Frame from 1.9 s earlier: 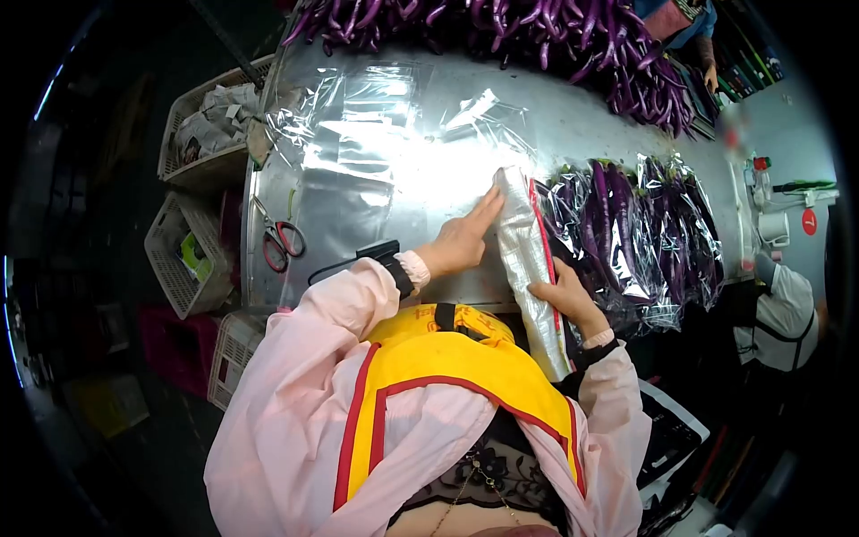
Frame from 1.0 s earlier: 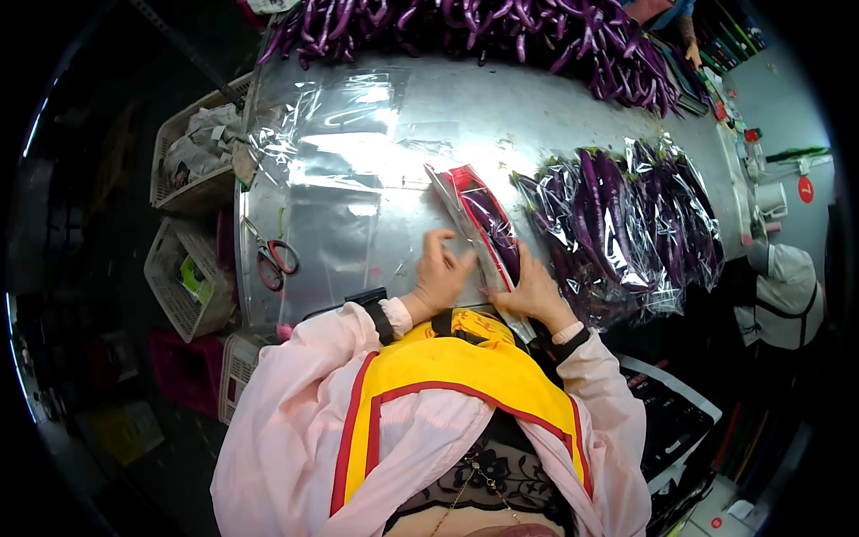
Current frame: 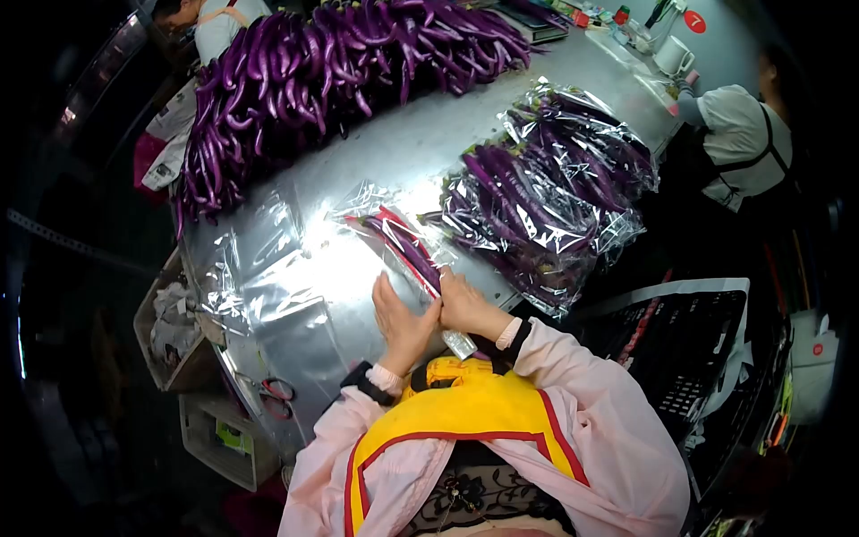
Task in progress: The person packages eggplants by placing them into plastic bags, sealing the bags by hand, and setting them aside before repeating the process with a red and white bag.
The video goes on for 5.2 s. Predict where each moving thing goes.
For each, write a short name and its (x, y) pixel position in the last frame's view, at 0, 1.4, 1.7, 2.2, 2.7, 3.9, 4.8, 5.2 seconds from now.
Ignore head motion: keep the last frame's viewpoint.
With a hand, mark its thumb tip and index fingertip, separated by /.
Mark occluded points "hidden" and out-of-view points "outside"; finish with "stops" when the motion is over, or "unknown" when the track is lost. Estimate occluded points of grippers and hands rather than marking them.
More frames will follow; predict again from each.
red and white bag: (413, 266) (407, 256) (400, 259) (395, 246) (404, 245) (365, 142) (309, 114) (414, 279)
clear plastic bag: (396, 244) (370, 223) (365, 226) (372, 232) (384, 235) (357, 161) (302, 147) (362, 254)
bunch of purple eggplants: (413, 258) (403, 245) (395, 250) (386, 249) (390, 246) hidden hidden (335, 219)
left hand: (438, 298)/(404, 278) (429, 266)/(426, 261) (432, 283)/(429, 279) (441, 300)/(440, 280) (429, 296)/(422, 282) (264, 85)/(268, 92) (256, 25)/(257, 33) (393, 264)/(388, 242)
right hand: (445, 300)/(449, 269) (432, 310)/(447, 258) (430, 306)/(445, 261) (435, 300)/(443, 278) (444, 291)/(444, 270) (369, 59)/(380, 60) outside (461, 314)/(450, 303)

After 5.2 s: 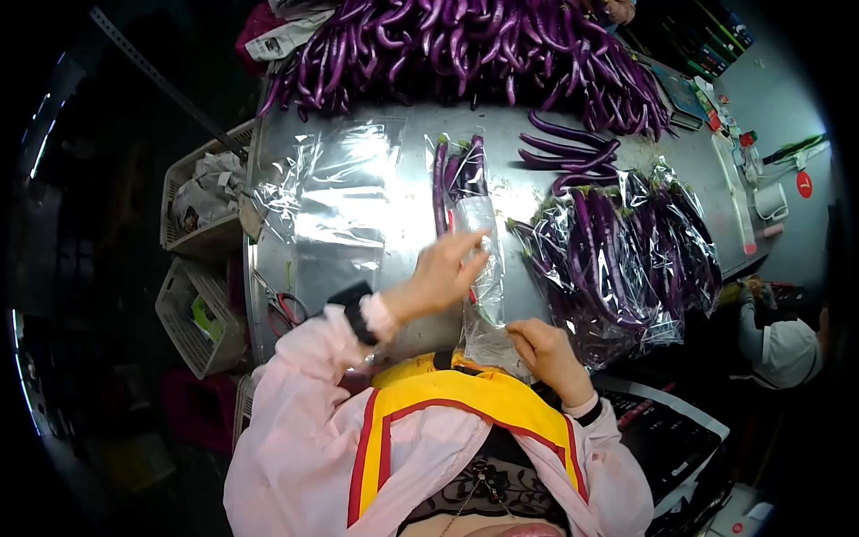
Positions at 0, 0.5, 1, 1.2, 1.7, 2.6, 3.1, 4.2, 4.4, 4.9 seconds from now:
red and white bag: (483, 275) (518, 294) (624, 360) (631, 263) (646, 238) stops
clear plastic bag: (467, 235) (465, 255) (453, 247) (456, 248) (460, 250) (475, 251) (483, 261) (480, 274) (481, 266) (478, 261)
bunch of purple eggplants: (459, 188) (452, 203) (453, 235) (454, 234) (454, 230) (467, 215) (472, 223) (471, 238) (470, 229) (471, 225)
thin pink peel-off strip: hidden hidden hidden hidden hidden hidden (513, 359) (493, 368) (555, 385) hidden
left hand: (493, 261)/(496, 238) (505, 218)/(501, 217) (484, 199)/(488, 192) (463, 211)/(456, 192) (459, 266)/(445, 264) (485, 329)/(483, 336) (491, 350)/(491, 361) (483, 346)/(487, 366) (478, 355)/(477, 368) (462, 317)/(466, 326)
right hand: (522, 335)/(519, 321) (571, 386)/(577, 378) (753, 373)/(749, 361) (699, 297)/(693, 294) (519, 317)/(529, 308) (532, 301)/(538, 313) (546, 324)/(555, 320) (509, 392)/(520, 389) (572, 414)/(579, 412) (556, 329)/(566, 337)

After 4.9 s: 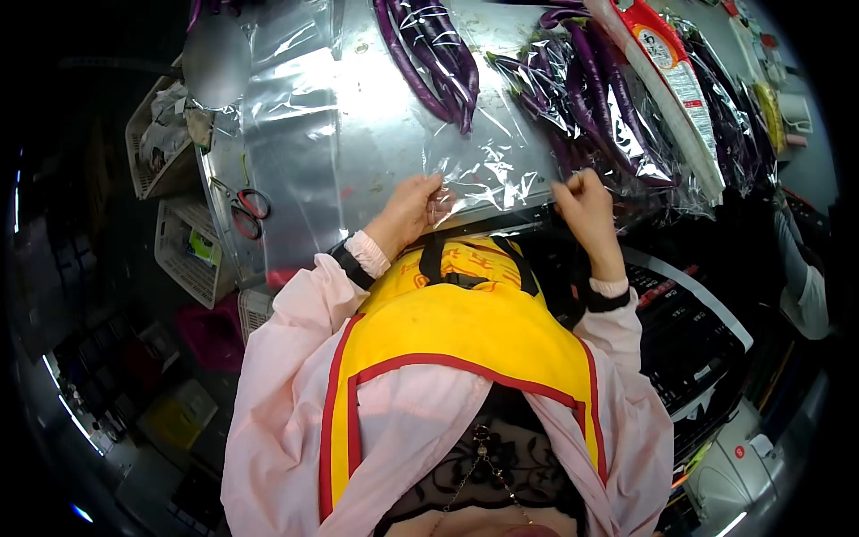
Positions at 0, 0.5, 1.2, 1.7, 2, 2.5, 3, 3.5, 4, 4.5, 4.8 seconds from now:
red and white bag: (668, 89) (668, 89) (668, 89) (668, 89) (668, 89) (668, 89) (668, 89) (456, 63) (393, 91) (427, 125) (427, 125)
clear plastic bag: (450, 101) (444, 90) (439, 72) (437, 63) (431, 65) (421, 81) (738, 118) (661, 100) (666, 105) stops
bunch of purple eggplants: (429, 56) (429, 52) (428, 52) (428, 48) (428, 55) (422, 67) (751, 100) (664, 90) (670, 94) stops
bunch of purple eggplants: outside outside outside outside outside outside outside outside outside (569, 6) (566, 16)
left hand: (441, 172)/(448, 183) (423, 176)/(429, 147) (428, 148)/(428, 146) (401, 76)/(403, 91) (409, 69)/(388, 71) (425, 60)/(427, 62) (649, 74)/(681, 43) (380, 91)/(392, 76) outside outside outside
right hand: (561, 180)/(575, 191) (536, 148)/(517, 135) (506, 117)/(513, 112) (476, 51)/(486, 58) (475, 57)/(488, 60) (459, 68)/(443, 69) (782, 179)/(794, 153) (677, 138)/(689, 104) outside outside outside

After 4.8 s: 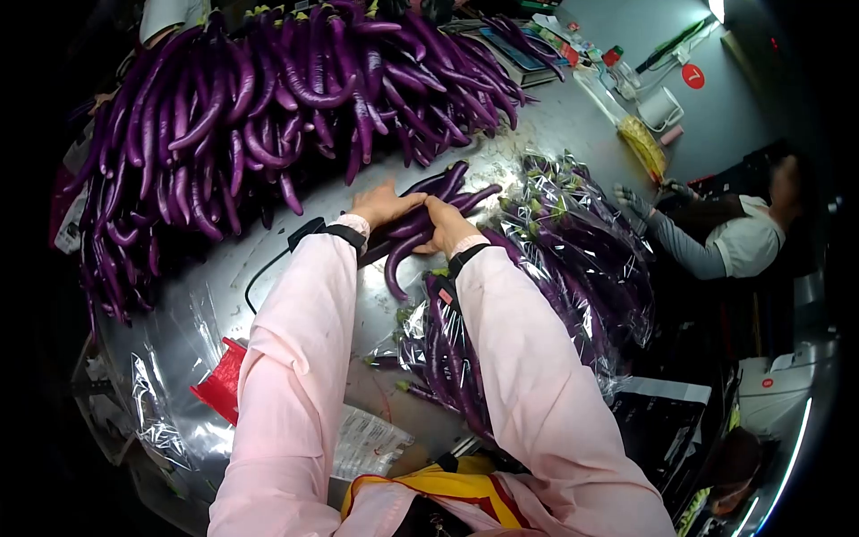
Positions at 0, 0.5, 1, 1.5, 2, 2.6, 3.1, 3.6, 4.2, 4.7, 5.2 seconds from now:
red and white bag: (342, 432) (342, 432) (342, 432) (296, 406) (314, 419) (345, 449) (341, 454) (345, 465) (348, 464) (341, 465) (340, 454)
bunch of purple eggplants: (423, 219) (401, 234) (317, 378) (299, 383) (325, 392) (354, 428) (337, 430) (331, 437) hidden hidden hidden
left hand: (426, 195)/(397, 181) (428, 217)/(409, 198) (331, 485)/(293, 444) (292, 445)/(262, 438) (329, 455)/(310, 444) (314, 477)/(294, 464) (304, 479)/(300, 476) (302, 481)/(301, 480) (294, 471)/(297, 470) (296, 439)/(297, 433) (280, 428)/(276, 420)
right hand: (428, 194)/(425, 203) (413, 164)/(392, 180) (267, 451)/(272, 429) (289, 438)/(300, 395) (322, 456)/(337, 421) (357, 480)/(351, 451) (325, 459)/(326, 454) (327, 482)/(305, 468) (323, 475)/(312, 472) (321, 481)/(299, 479) (327, 475)/(295, 454)

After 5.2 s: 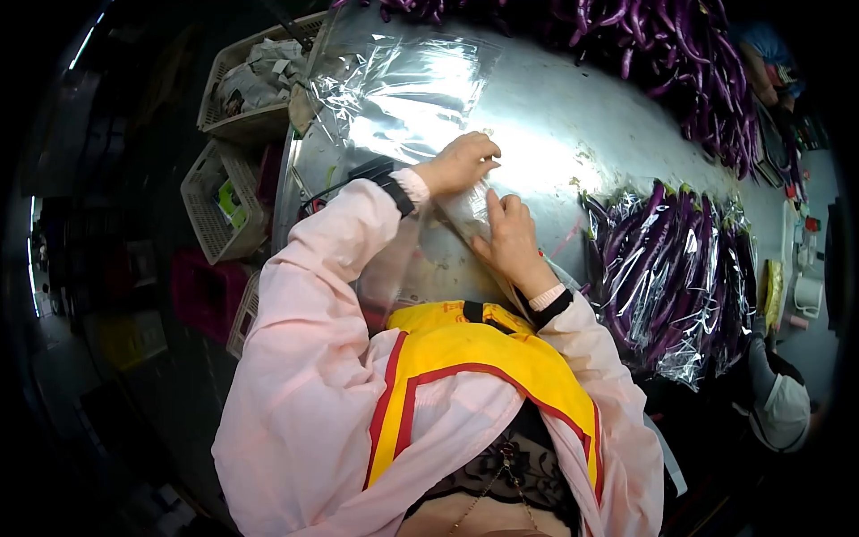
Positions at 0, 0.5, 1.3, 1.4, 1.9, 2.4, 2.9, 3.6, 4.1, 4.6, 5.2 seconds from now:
red and white bag: (483, 239) (484, 244) (579, 272) (577, 284) (562, 301) (563, 310) (557, 315) (550, 304) (552, 304) (547, 309) (531, 312)
clear plastic bag: hidden (395, 195) (475, 177) (478, 186) (481, 192) (494, 214) (495, 214) (488, 208) (493, 209) (489, 210) (511, 178)
left hand: (496, 163)/(497, 157) (376, 261)/(371, 248) (444, 206)/(467, 174) (454, 215)/(484, 192) (492, 223)/(488, 219) (482, 237)/(487, 236) (479, 242)/(482, 242) (471, 259)/(493, 255) (479, 267)/(480, 265) (482, 267)/(491, 260) (493, 238)/(499, 215)
right hand: (482, 234)/(487, 191) (485, 242)/(493, 188) (590, 231)/(573, 207) (595, 242)/(572, 223) (574, 264)/(562, 261) (576, 269)/(560, 266) (567, 272)/(559, 260) (551, 267)/(547, 244) (551, 268)/(550, 242) (546, 274)/(548, 243) (529, 312)/(556, 251)

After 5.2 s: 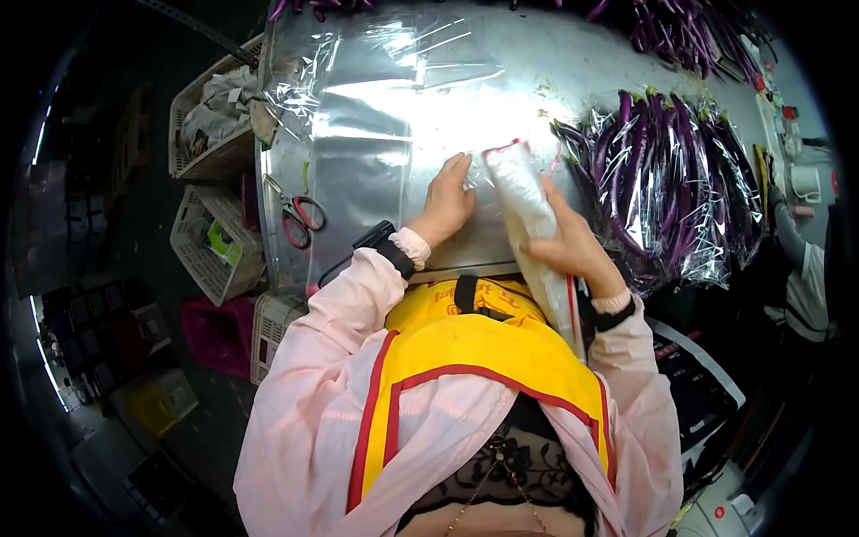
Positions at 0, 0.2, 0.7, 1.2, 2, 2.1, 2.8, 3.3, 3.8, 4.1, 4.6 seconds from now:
red and white bag: (534, 242) (524, 249) (516, 239) (515, 217) (512, 211) (508, 207) (504, 211) (526, 217) (519, 187) (503, 173) (502, 205)
bunch of purple eggplants: hidden hidden hidden hidden (523, 212) (526, 214) (515, 217) (535, 206) (541, 192) (528, 175) (519, 205)
clear plastic bag: (476, 121) (483, 119) (477, 116) (471, 122) (476, 123) (475, 122) (467, 126) (469, 116) (493, 118) (472, 99) (484, 129)
left hand: (475, 184)/(476, 160) (490, 183)/(486, 145) (477, 193)/(499, 149) (492, 202)/(519, 159) (526, 153)/(522, 152) (532, 169)/(530, 166) (510, 154)/(514, 148) (512, 161)/(518, 153) (514, 150)/(498, 135) (496, 112)/(514, 117) (489, 142)/(512, 150)
right hand: (532, 241)/(540, 174) (524, 256)/(530, 188) (506, 221)/(522, 164) (506, 184)/(528, 166) (522, 242)/(547, 207) (523, 238)/(547, 203) (525, 250)/(528, 188) (539, 230)/(545, 172) (528, 200)/(546, 163) (515, 187)/(535, 146) (541, 188)/(548, 168)

